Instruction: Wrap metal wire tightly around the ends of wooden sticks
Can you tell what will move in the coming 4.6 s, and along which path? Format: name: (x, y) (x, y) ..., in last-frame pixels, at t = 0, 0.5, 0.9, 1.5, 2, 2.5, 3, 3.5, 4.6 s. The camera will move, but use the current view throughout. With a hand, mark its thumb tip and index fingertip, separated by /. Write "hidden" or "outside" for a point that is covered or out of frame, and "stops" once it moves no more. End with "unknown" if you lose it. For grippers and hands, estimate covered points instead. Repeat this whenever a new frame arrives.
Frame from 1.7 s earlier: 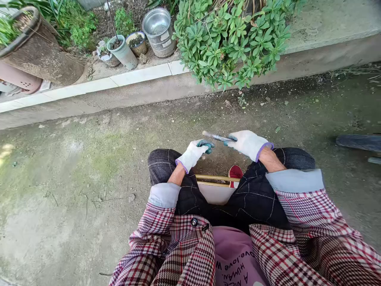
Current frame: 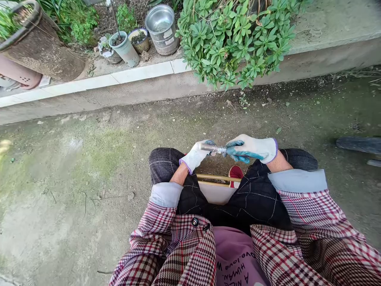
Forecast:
short wooden stick wrapped with wire: hidden hidden (214, 152) (216, 144) (201, 141) (198, 135) (201, 137) (204, 136) (208, 137)
long wooden stick with wire coil: (228, 151) (228, 149) (228, 140) (238, 127) (241, 127) (232, 138) (241, 141) (250, 147) hidden
left hand: (214, 150)/(213, 150) (214, 154)/(215, 154) (216, 150)/(217, 150) (220, 154)/(216, 140) (206, 139)/(210, 136) (201, 132)/(200, 132) (199, 129)/(207, 130) (206, 136)/(204, 130) (201, 135)/(213, 133)
right hand: (226, 153)/(228, 156) (226, 152)/(232, 154) (222, 140)/(225, 143) (233, 123)/(235, 130) (237, 119)/(237, 127) (227, 136)/(228, 141) (240, 142)/(233, 149) (248, 148)/(240, 156) unknown

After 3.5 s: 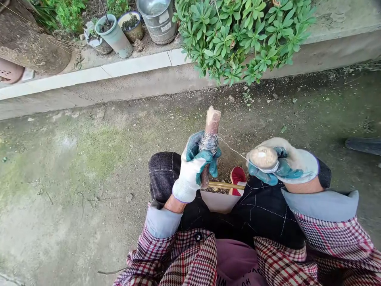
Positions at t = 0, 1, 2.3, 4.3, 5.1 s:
short wooden stick wrapped with wire: (208, 146) (214, 151) (217, 182) (215, 180) (223, 189)
long wooden stick with wire coil: (267, 163) hidden (340, 197) (314, 232) (354, 196)
left hand: (211, 148)/(208, 139) (206, 151)/(220, 144) (209, 179)/(226, 168) (204, 170)/(220, 151) (208, 178)/(233, 171)

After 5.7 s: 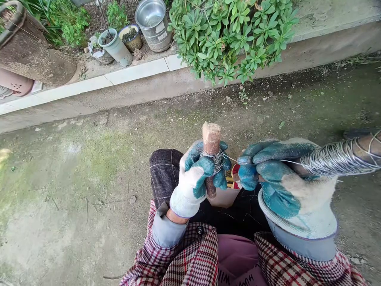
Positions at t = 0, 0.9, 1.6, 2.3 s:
short wooden stick wrapped with wire: (211, 161) (216, 167) (221, 154) (221, 166)
long wooden stick with wire coil: (318, 162) (310, 150) (329, 150) (310, 156)
left hand: (203, 156)/(221, 149) (202, 155)/(229, 147) (233, 159)/(220, 142) (214, 157)/(231, 144)
right hand: (261, 166)/(261, 162) (264, 156)/(274, 157) (275, 151)/(285, 151) (259, 157)/(257, 149)

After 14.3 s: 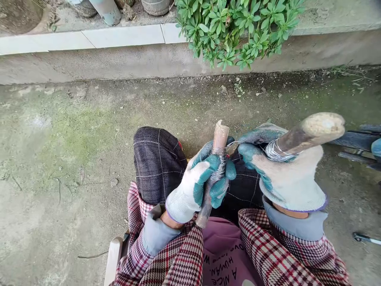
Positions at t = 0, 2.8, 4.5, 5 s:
short wooden stick wrapped with wire: (215, 171) (209, 164) (217, 165) (203, 159)
long wooden stick with wire coil: (281, 149) (284, 172) (276, 155) (296, 165)
left hand: (216, 155)/(227, 160) (226, 166)/(220, 157) (224, 156)/(224, 158) (213, 154)/(213, 139)
right hand: (237, 149)/(241, 143) (239, 160)/(236, 158) (238, 151)/(244, 147) (249, 169)/(249, 164)

